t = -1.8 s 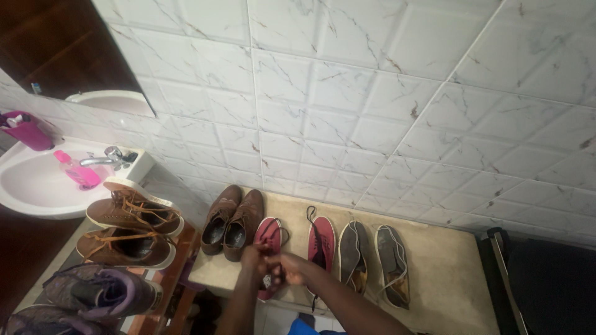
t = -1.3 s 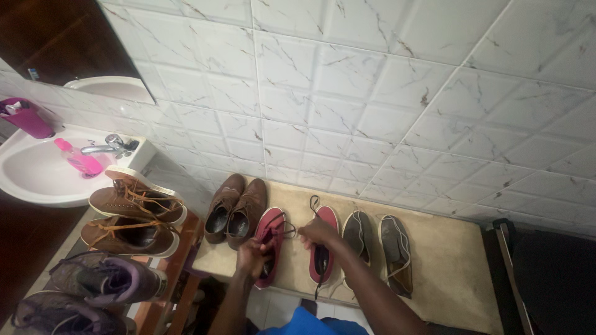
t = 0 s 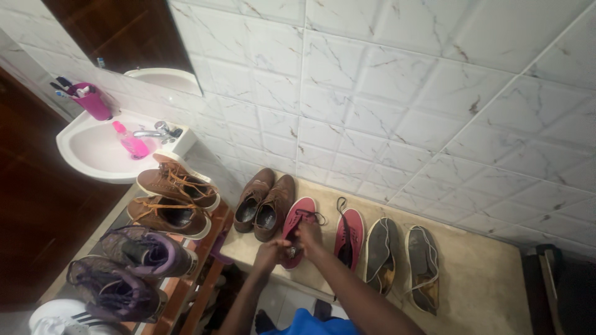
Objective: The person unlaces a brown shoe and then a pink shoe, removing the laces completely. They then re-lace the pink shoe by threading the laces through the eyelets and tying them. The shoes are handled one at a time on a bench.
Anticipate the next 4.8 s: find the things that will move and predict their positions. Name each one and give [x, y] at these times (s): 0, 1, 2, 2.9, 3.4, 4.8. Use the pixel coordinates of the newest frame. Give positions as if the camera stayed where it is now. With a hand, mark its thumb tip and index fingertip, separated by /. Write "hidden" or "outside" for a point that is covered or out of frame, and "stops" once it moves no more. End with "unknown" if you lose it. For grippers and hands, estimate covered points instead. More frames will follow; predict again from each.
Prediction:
black shoelace: [305, 217] [305, 218] [308, 219] [307, 220] [308, 221] [287, 245]
left hand: [285, 245]/[290, 244] [290, 226]/[297, 228] [296, 236]/[293, 238] [296, 239]/[295, 239] [301, 239]/[304, 247] [276, 217]/[303, 227]
right hand: [301, 223]/[300, 225] [303, 224]/[300, 235] [302, 243]/[302, 245] [306, 247]/[304, 248] [304, 250]/[305, 246] [268, 300]/[272, 305]

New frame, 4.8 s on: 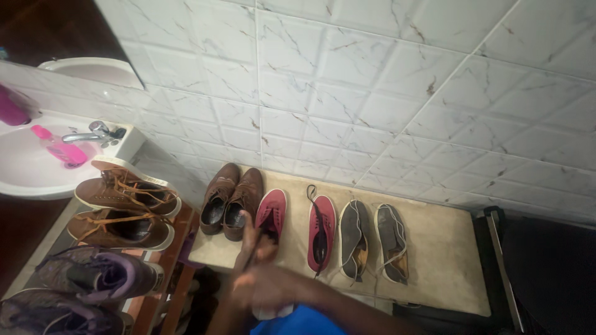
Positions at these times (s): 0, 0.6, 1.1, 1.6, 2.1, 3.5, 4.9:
black shoelace: [258, 242] [259, 245] [254, 249] [271, 222] [279, 216] [265, 218] [293, 203]
left hand: [244, 213]/[273, 220] [254, 217]/[275, 223] [253, 216]/[262, 214] [267, 226]/[268, 215] [266, 220]/[268, 214] [257, 215]/[257, 217] [253, 242]/[260, 241]
right hand: [244, 301]/[248, 305] [240, 295]/[252, 300] [245, 317]/[260, 315] [246, 260]/[247, 264] [278, 198]/[278, 214] [268, 227]/[269, 232] [302, 166]/[295, 166]

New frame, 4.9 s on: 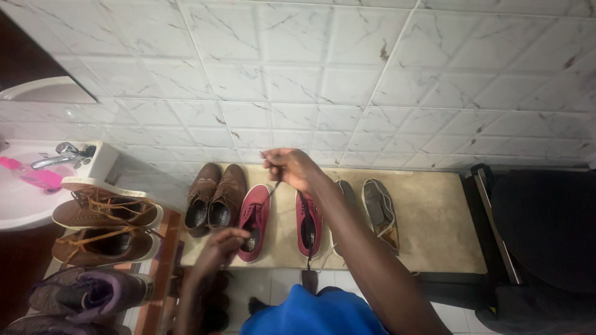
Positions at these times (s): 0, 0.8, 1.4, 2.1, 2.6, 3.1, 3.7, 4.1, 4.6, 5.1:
pink canvas shoe: [253, 222] [253, 222] [256, 221] [267, 218] [258, 201] [254, 198] [253, 199] [255, 210] [248, 211] [248, 209]
black shoelace: [267, 195] [252, 201] [262, 189] [259, 201] [253, 190] [250, 193] [253, 192] [255, 201] [263, 172] [267, 182]
left hand: [237, 240]/[245, 238] [270, 148]/[270, 142] [256, 221]/[251, 215] [253, 212]/[252, 211] [246, 198]/[245, 192] [243, 195]/[242, 192] [245, 195]/[241, 189] [243, 202]/[241, 199] [239, 206]/[235, 201] [238, 203]/[233, 198]
right hand: [270, 157]/[263, 158] [235, 207]/[227, 190] [260, 139]/[255, 142] [260, 189]/[262, 199] [257, 189]/[262, 177] [261, 198]/[267, 197] [263, 194]/[265, 194] [260, 213]/[276, 210] [308, 123]/[303, 131] [299, 123]/[290, 116]

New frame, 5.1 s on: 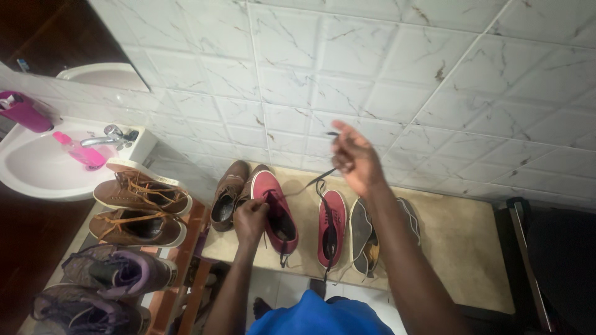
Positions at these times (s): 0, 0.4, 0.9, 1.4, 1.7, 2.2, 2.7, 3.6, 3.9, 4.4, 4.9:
pink canvas shoe: [275, 211] [273, 205] [276, 202] [276, 201] [271, 201] [269, 200] [266, 193] [266, 215] [270, 226] [276, 235] [281, 239]
black shoelace: [303, 188] [295, 202] [283, 192] [276, 189] [272, 190] [271, 189] [267, 184] [269, 202] [273, 214] [281, 212] [276, 203]
left hand: [265, 204]/[260, 199] [263, 197]/[259, 192] [263, 192]/[263, 188] [272, 195]/[269, 188] [272, 198]/[270, 192] [267, 199]/[266, 191] [264, 196]/[261, 180] [258, 207]/[260, 193] [265, 218]/[268, 206] [273, 225]/[276, 213] [278, 234]/[276, 217]
right hand: [343, 134]/[333, 126] [296, 163]/[297, 168] [279, 184]/[277, 186] [280, 187]/[275, 187] [278, 192]/[271, 189] [277, 188]/[270, 192] [272, 184]/[265, 185] [264, 193]/[262, 201] [267, 204]/[272, 213] [283, 209]/[284, 210] [278, 139]/[276, 143]

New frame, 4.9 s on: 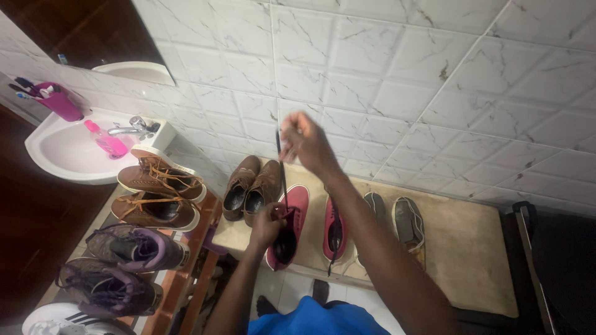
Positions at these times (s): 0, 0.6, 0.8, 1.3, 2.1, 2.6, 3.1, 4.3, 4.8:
black shoelace: [283, 186] [281, 213] [281, 225] [283, 233] [291, 186] [287, 197] [291, 199] [283, 219] [284, 220]
left hand: [284, 223]/[283, 207] [280, 228]/[281, 221] [279, 233]/[278, 229] [278, 238]/[275, 231] [275, 219]/[267, 208] [292, 184]/[289, 187] [291, 190]/[291, 194] [280, 218]/[282, 220] [281, 222]/[285, 222]
right hand: [287, 126]/[285, 131] [284, 196]/[287, 201] [286, 243]/[294, 253] [291, 268]/[294, 272] [300, 156]/[306, 174] [291, 175]/[302, 188] [291, 177]/[300, 192] [285, 219]/[291, 223] [286, 223]/[291, 219]

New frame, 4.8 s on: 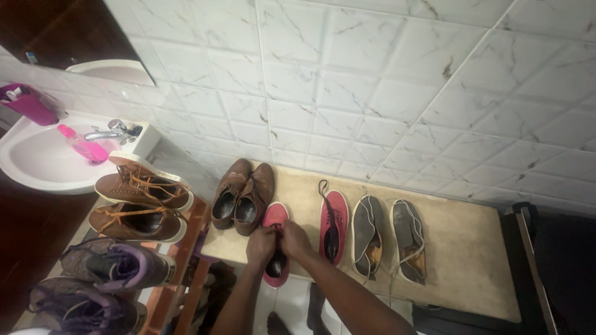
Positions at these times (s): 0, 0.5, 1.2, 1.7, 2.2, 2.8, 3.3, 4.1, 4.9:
pink canvas shoe: [276, 244] [278, 241] [282, 233] [281, 228] [280, 230] [279, 233] stops
black shoelace: [277, 229] [281, 228] [284, 221] [283, 216] [280, 221] [278, 223] [282, 223] [299, 201] [325, 192]
left hand: [274, 232]/[279, 230] [279, 231]/[279, 231] [279, 225]/[281, 224] [278, 220]/[280, 221] [274, 223]/[276, 224] [275, 223]/[275, 221] [277, 230]/[280, 224] [280, 226]/[278, 219] [270, 221]/[268, 222]
right hand: [279, 232]/[285, 227] [284, 230]/[281, 227] [286, 223]/[284, 218] [288, 225]/[284, 216] [285, 228]/[286, 223] [278, 230]/[281, 223] [285, 221]/[288, 224] [320, 162]/[318, 165] [399, 144]/[396, 144]

